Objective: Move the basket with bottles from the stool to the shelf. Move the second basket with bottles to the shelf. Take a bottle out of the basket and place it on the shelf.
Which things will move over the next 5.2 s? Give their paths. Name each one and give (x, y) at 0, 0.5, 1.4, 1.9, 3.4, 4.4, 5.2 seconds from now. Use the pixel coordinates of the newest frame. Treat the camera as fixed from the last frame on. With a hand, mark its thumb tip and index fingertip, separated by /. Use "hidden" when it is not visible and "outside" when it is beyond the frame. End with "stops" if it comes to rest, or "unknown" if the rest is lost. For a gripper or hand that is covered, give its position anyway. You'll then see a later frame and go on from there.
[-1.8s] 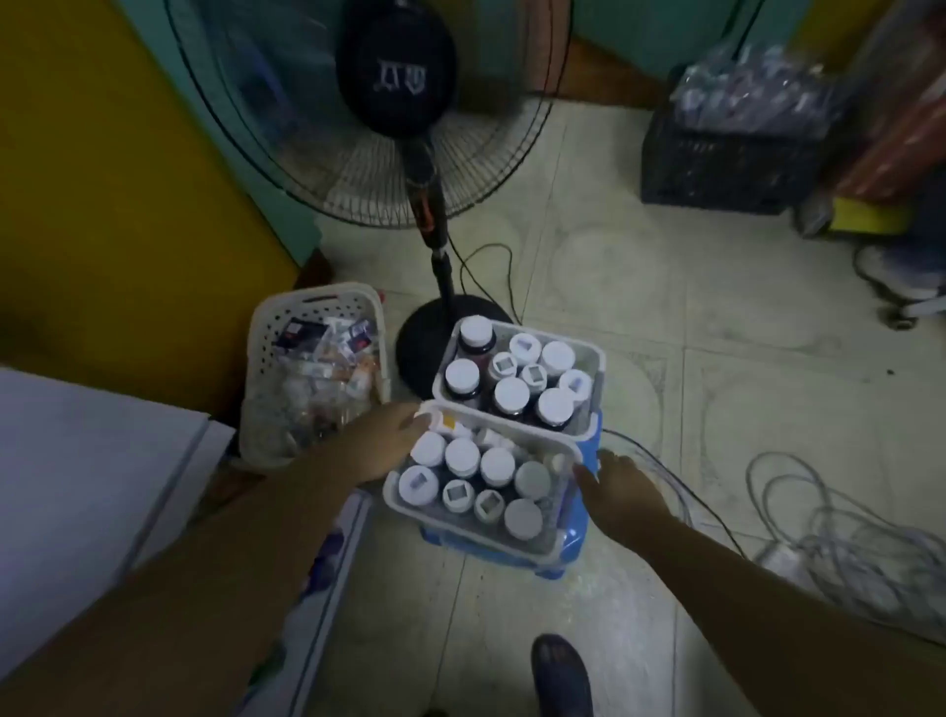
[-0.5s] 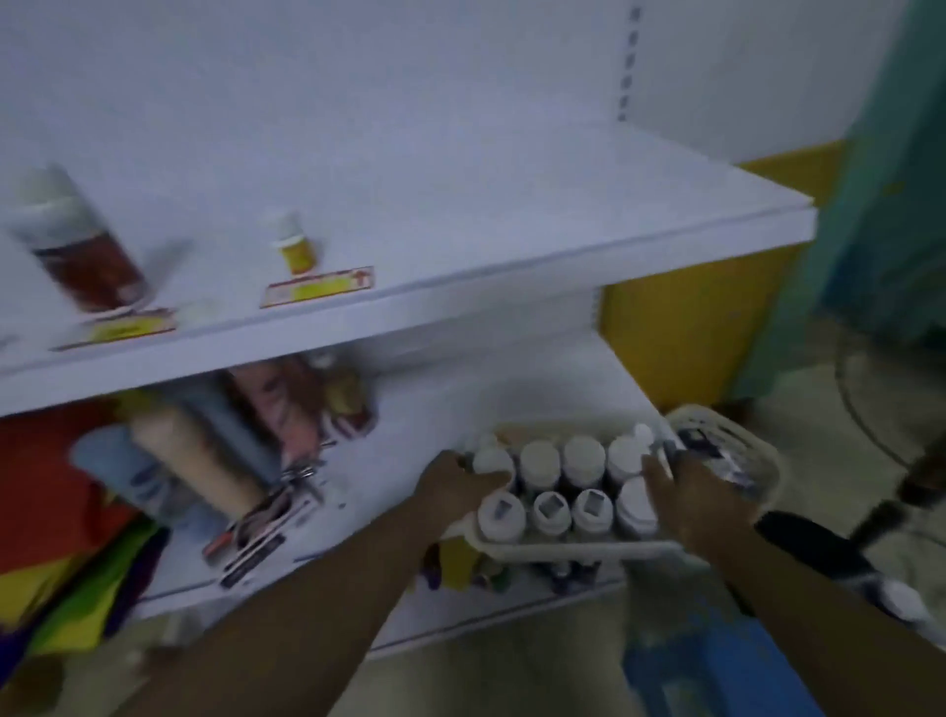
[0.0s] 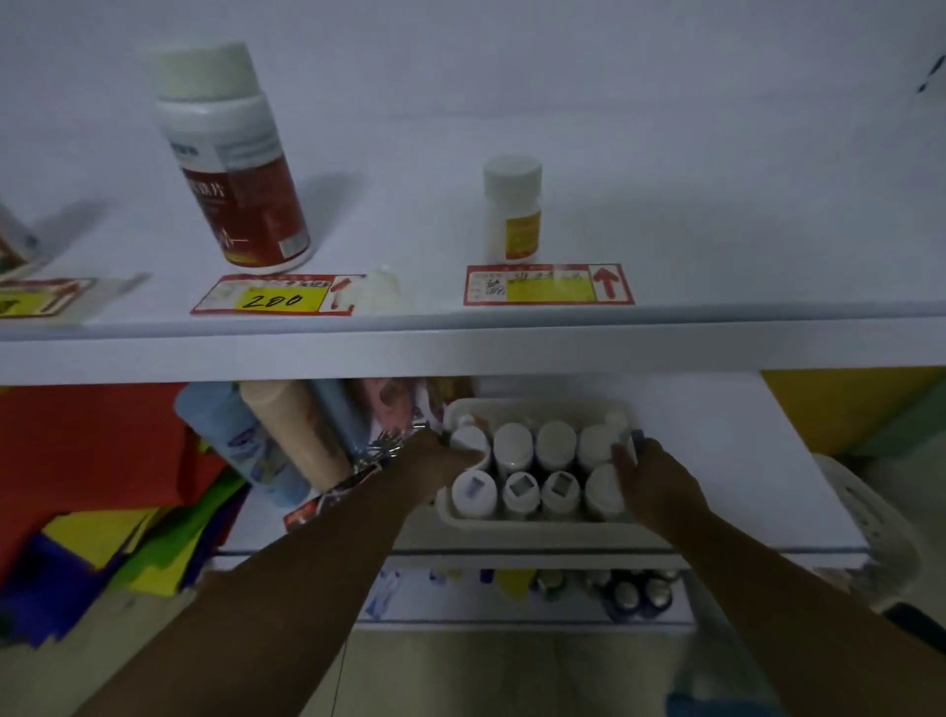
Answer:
white basket of white bottles: (535, 476) (557, 467) hidden hidden (596, 452) stops
white basket of dark and white bottles: outside outside outside outside (776, 466) (873, 509) (873, 509)
dark bottle with pink label: outside outside outside outside outside (715, 458) (452, 610)
dark bottle with pink label: outside outside outside outside outside (793, 463) (544, 519)
left hand: (477, 457)/(468, 454) (588, 405)/(557, 378) outside outside (713, 454)/(673, 444) (807, 464)/(794, 416) (600, 670)/(546, 602)
right hand: (616, 444)/(635, 457) (685, 463)/(711, 446) outside outside (829, 489)/(840, 437) (874, 450)/(897, 427) (579, 534)/(538, 531)

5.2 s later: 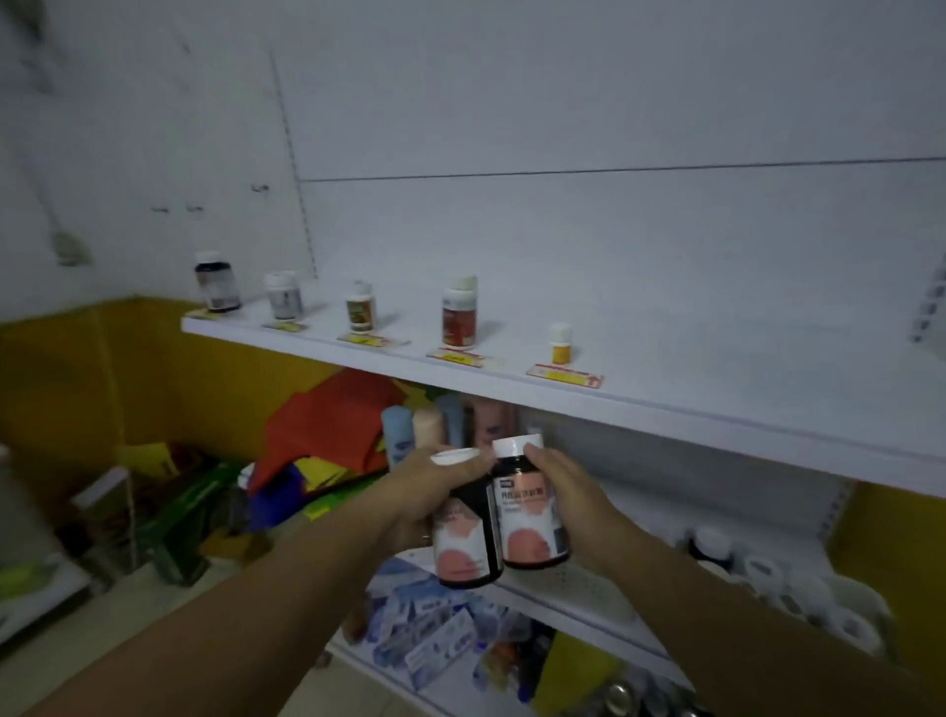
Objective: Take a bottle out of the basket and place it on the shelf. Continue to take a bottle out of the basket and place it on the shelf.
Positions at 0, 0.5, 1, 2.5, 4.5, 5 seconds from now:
dark bottle with pink label: (464, 520) (44, 415) outside hidden hidden hidden
dark bottle with pink label: (529, 504) (180, 412) (85, 348) (204, 279) hidden hidden
left hand: (497, 457)/(496, 467) (158, 351)/(163, 370) (85, 303)/(89, 308) (238, 257)/(225, 258) (695, 538)/(718, 527) unknown
right hand: (517, 449)/(505, 452) (190, 359)/(197, 359) (91, 311)/(130, 312) (206, 263)/(226, 251) (727, 619)/(803, 614) (709, 587)/(728, 570)

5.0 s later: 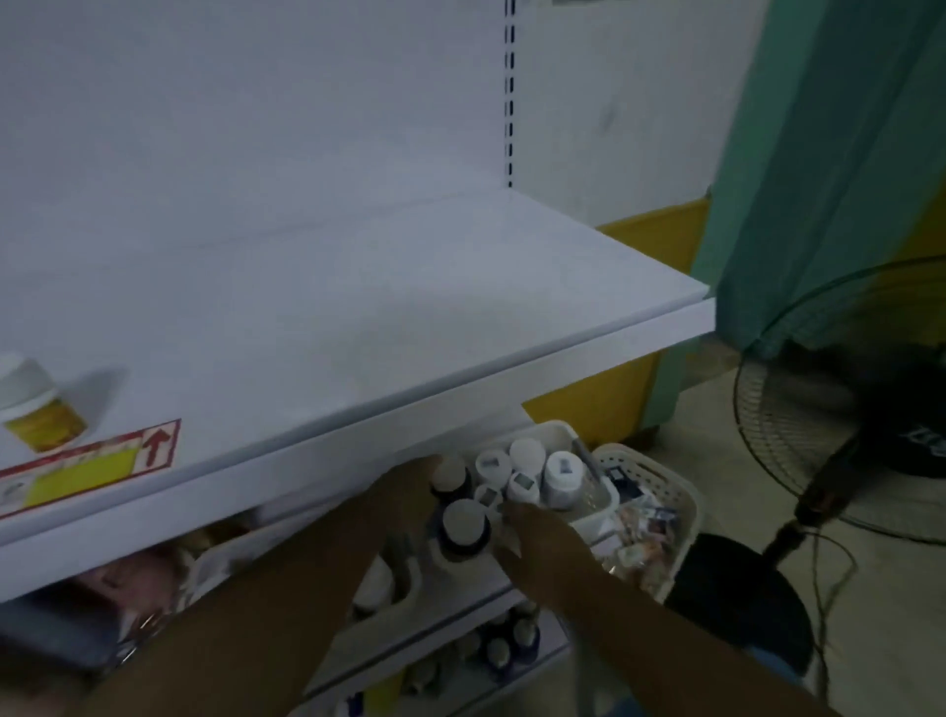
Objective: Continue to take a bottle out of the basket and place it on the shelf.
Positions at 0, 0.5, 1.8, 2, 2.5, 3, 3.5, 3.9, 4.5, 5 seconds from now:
right hand: (491, 541)/(495, 503) (451, 547)/(465, 506) unknown

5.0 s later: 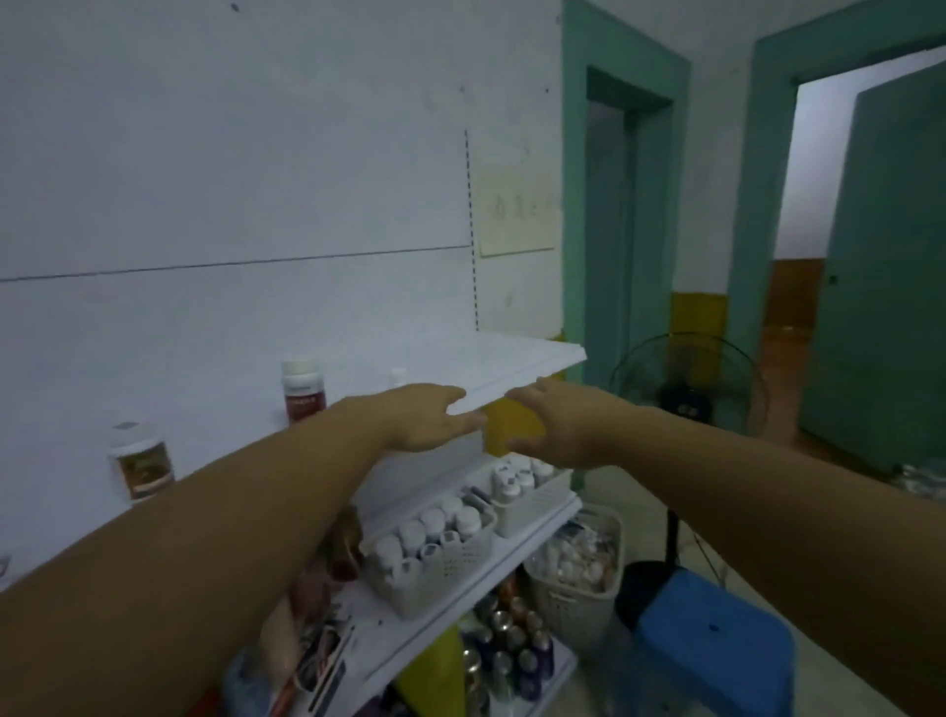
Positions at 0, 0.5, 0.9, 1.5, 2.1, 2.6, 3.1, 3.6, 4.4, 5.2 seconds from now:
small white bottle with orange-green label: hidden hidden (518, 471) (516, 482) (507, 471) (480, 471) (391, 536) (140, 442) outside (122, 411)
small white bottle with orange-green label: hidden hidden (531, 463) (528, 475) (530, 472) (490, 469) (373, 501) (167, 428) (25, 389) (205, 431)
left hand: (486, 413)/(465, 387) (523, 463)/(508, 455) (515, 474)/(505, 477) (522, 483)/(509, 479) (514, 469)/(507, 468) (460, 450)/(466, 449) (361, 462)/(377, 467) (121, 366)/(112, 385) outside (141, 382)/(120, 384)
right hand: (501, 440)/(505, 387) (570, 482)/(569, 454) (563, 481)/(560, 462) (531, 480)/(527, 471) (527, 473)/(526, 467) (483, 437)/(474, 457) (381, 433)/(331, 472) (169, 333)/(117, 388) outside (165, 408)/(175, 401)

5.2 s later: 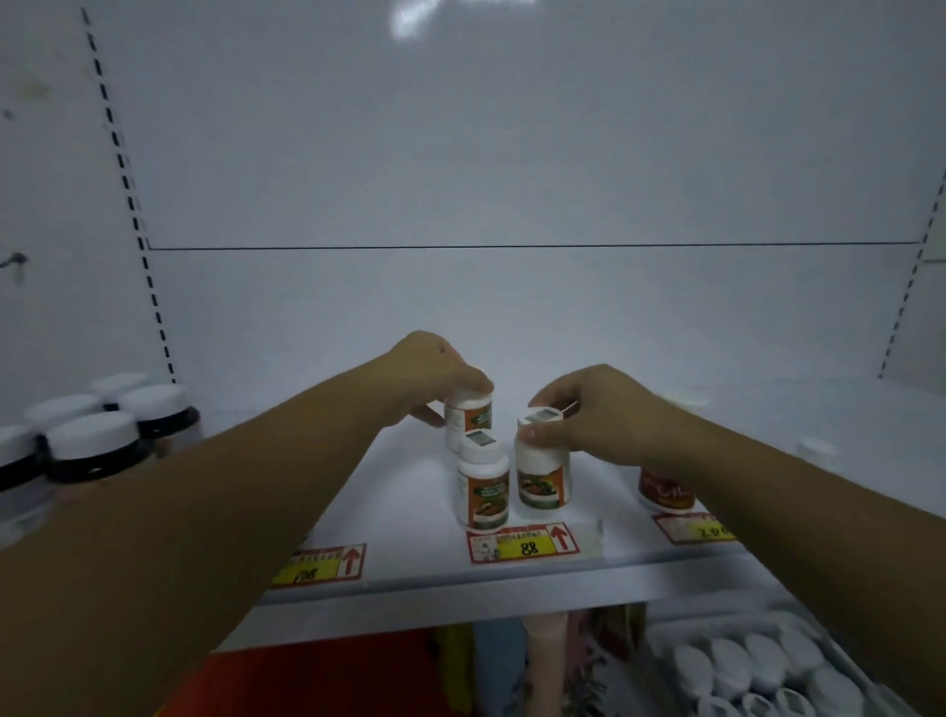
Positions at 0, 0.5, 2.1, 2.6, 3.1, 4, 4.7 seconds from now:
small white bottle with orange-green label: (542, 460) (536, 478) hidden hidden hidden (541, 475) (541, 475)
white bottle with grey-white label: hidden hidden (906, 625) (923, 630) (940, 635) (927, 672) hidden
left hand: (492, 381)/(471, 376) (501, 416)/(478, 424) outside unknown
right hand: (515, 425)/(521, 414) (520, 452)/(530, 411) outside unknown

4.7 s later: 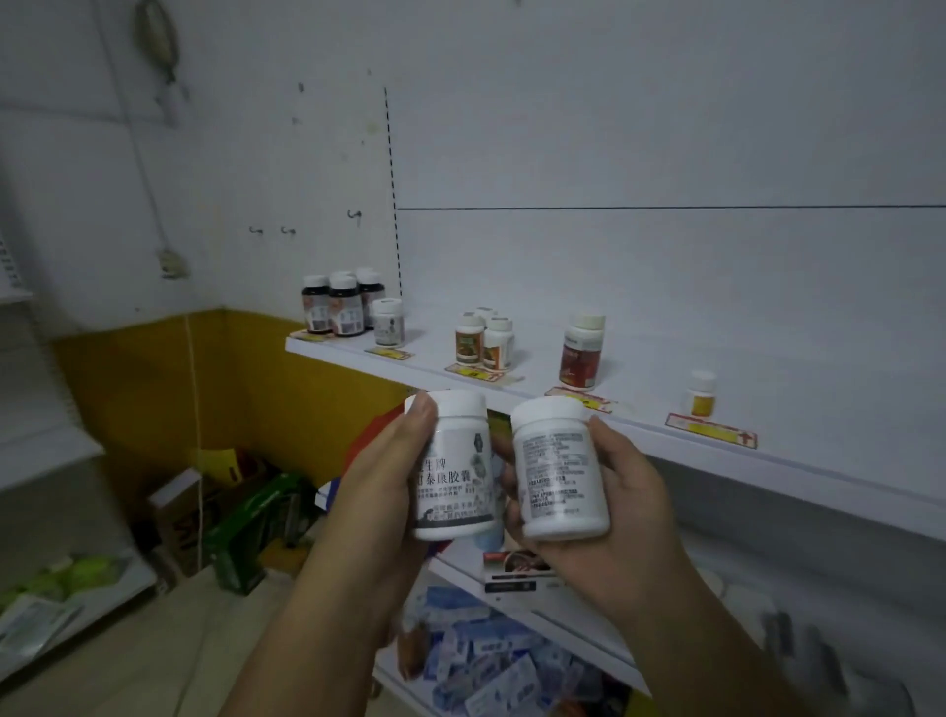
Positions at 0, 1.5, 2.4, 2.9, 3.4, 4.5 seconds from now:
white bottle with grey-white label: (451, 464) (336, 280) (399, 296) (399, 300) hidden hidden
white bottle with grey-white label: (559, 467) (388, 299) (398, 323) (399, 323) hidden hidden
left hand: (437, 406)/(485, 411) (332, 257)/(348, 260) (410, 298)/(421, 292) (425, 276)/(437, 265) (547, 296)/(573, 269) (736, 634)/(748, 604)
right hand: (580, 420)/(511, 423) (405, 273)/(404, 262) (398, 308)/(403, 303) (418, 281)/(440, 264) (532, 364)/(567, 313) outside/(901, 699)

